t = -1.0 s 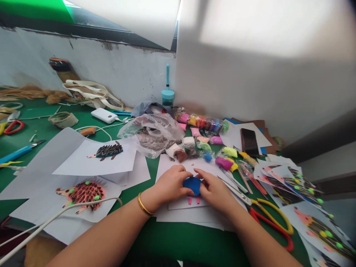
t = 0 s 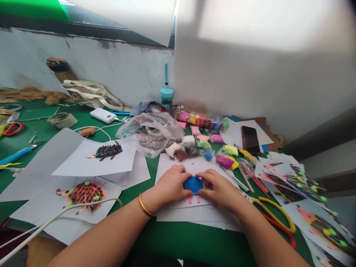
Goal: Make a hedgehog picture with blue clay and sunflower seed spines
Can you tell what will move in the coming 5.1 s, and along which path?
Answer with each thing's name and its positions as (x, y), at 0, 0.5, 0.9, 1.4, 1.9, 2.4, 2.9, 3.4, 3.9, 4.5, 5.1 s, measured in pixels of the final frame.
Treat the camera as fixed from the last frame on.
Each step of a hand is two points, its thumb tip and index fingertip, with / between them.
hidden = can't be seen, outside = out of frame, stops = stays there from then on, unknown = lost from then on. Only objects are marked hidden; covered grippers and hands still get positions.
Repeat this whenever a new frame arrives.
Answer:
white card with yellow-headed clay hedgehog: (191, 197) (191, 197) (191, 197) (191, 197) (191, 197) (191, 197) (190, 188) (189, 188) stops
left hand: (193, 195)/(193, 179) (183, 175)/(187, 171) (182, 174)/(186, 169) (180, 176)/(182, 169) (182, 172)/(183, 168) (183, 172)/(183, 168) (187, 197)/(188, 171) stops
right hand: (201, 191)/(195, 177) (208, 180)/(199, 171) (209, 181)/(199, 173) (212, 181)/(200, 172) (204, 181)/(197, 176) (196, 185)/(190, 175) (202, 182)/(195, 170) (198, 185)/(191, 178) (197, 185)/(190, 180) (196, 186)/(188, 181) (197, 183)/(190, 178)

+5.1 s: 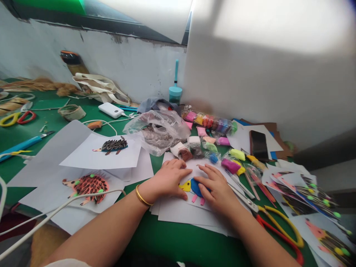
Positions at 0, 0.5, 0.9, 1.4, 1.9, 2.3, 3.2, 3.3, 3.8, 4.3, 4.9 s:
right hand: (201, 185)/(194, 179) (200, 185)/(194, 179) (199, 187)/(192, 182) (199, 194)/(191, 191) (199, 195)/(191, 193) (200, 195)/(192, 193) (204, 195)/(195, 193) (203, 197)/(194, 195) (203, 198)/(193, 196) (205, 198)/(195, 196) (201, 194)/(192, 187)

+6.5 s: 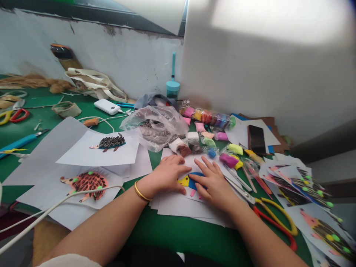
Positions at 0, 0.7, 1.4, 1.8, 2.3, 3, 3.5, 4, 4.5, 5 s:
right hand: (198, 183)/(189, 177) (197, 182)/(189, 174) (196, 183)/(187, 176) (196, 182)/(188, 173) (195, 182)/(187, 175) (204, 180)/(193, 173) (198, 184)/(188, 177) (205, 179)/(197, 172) (207, 179)/(197, 173) (203, 181)/(194, 172)

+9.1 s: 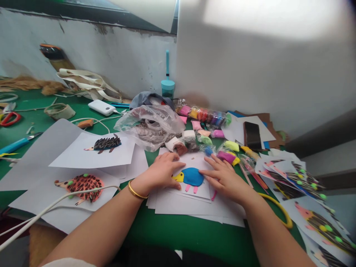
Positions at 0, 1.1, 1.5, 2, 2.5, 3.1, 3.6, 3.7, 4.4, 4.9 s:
right hand: (207, 177)/(199, 173) (209, 179)/(201, 176) (210, 178)/(201, 175) (209, 178)/(201, 175) (208, 181)/(200, 179) (210, 179)/(203, 177) (208, 181)/(202, 180) (208, 182)/(202, 182) (209, 186)/(201, 185) (205, 181)/(197, 171)

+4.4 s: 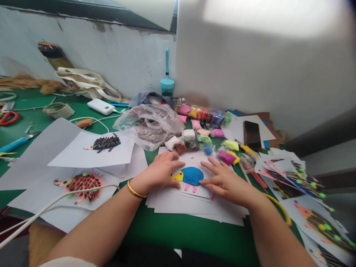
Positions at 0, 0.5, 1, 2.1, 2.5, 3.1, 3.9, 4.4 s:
right hand: (208, 185)/(200, 184) (204, 180)/(196, 170) (198, 180)/(194, 160) (193, 187)/(186, 183) (190, 188)/(184, 184) (192, 188)/(183, 183) (189, 181)/(182, 170) (187, 179)/(180, 170)

